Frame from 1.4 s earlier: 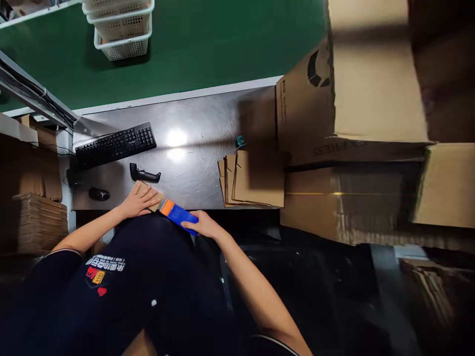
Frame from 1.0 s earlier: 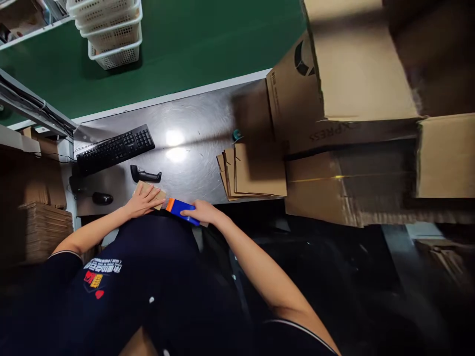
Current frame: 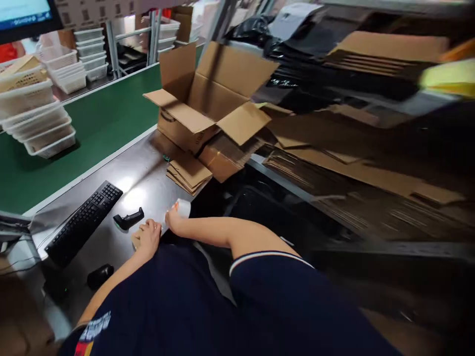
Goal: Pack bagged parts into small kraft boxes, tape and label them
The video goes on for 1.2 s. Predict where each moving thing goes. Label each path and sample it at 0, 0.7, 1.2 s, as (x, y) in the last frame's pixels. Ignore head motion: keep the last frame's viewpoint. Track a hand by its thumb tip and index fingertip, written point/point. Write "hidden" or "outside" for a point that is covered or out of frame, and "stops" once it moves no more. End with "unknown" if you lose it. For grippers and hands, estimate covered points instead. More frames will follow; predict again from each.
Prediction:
small kraft box: (141, 237) (152, 227) (150, 220)
left hand: (155, 234)/(157, 226) (157, 231)/(154, 229) (151, 206)/(140, 203)

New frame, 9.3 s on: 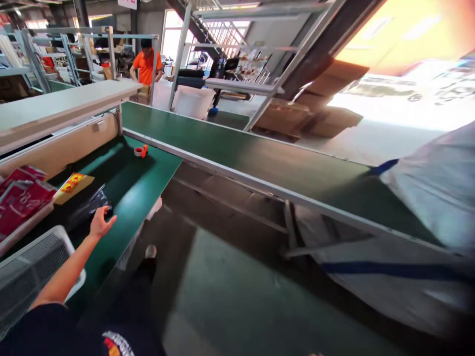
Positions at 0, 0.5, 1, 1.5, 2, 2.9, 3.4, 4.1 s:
orange tape dispenser: (141, 151) (141, 151) (151, 153) (172, 137) (178, 128) (198, 145) (199, 138) (183, 145)
left hand: (115, 215)/(110, 208) (149, 154)/(143, 150) (158, 147)/(155, 147) (183, 128)/(178, 135) (193, 120)/(192, 122) (197, 128)/(197, 137) (190, 123)/(190, 128) (189, 127)/(191, 132)

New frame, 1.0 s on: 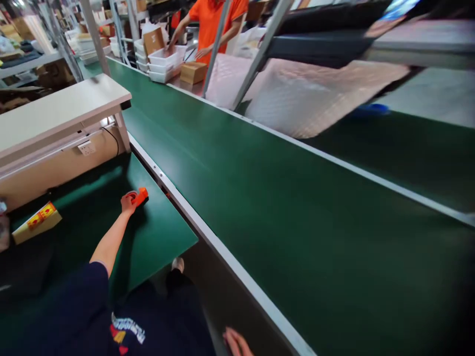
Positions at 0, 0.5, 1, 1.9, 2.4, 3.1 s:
orange tape dispenser: (137, 198) (144, 211) (134, 221) (174, 270) (187, 252) (170, 226)
left hand: (139, 201)/(136, 198) (144, 224)/(142, 223) (137, 251)/(134, 252) (154, 262)/(157, 274) (119, 260)/(122, 266) (119, 266)/(122, 276)
right hand: (217, 294)/(217, 297) (143, 221)/(146, 217) (129, 236)/(127, 234) (193, 310)/(190, 286) (196, 284)/(200, 270) (166, 238)/(170, 236)

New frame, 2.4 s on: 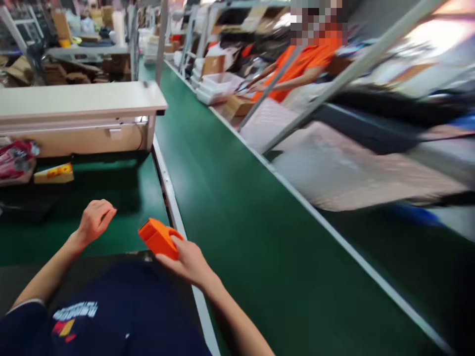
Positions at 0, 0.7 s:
orange tape dispenser: (160, 239) (157, 220)
right hand: (156, 256)/(163, 251) (150, 223)/(153, 225)

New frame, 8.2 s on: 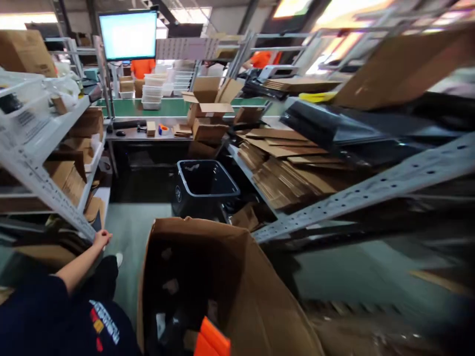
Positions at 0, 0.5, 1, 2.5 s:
orange tape dispenser: hidden (181, 244) (205, 199) (172, 126)
scrap of clear tape: hidden (145, 174) (205, 162) hidden
left hand: (111, 235)/(106, 238) (147, 171)/(147, 172) (206, 162)/(207, 164) (157, 123)/(156, 127)

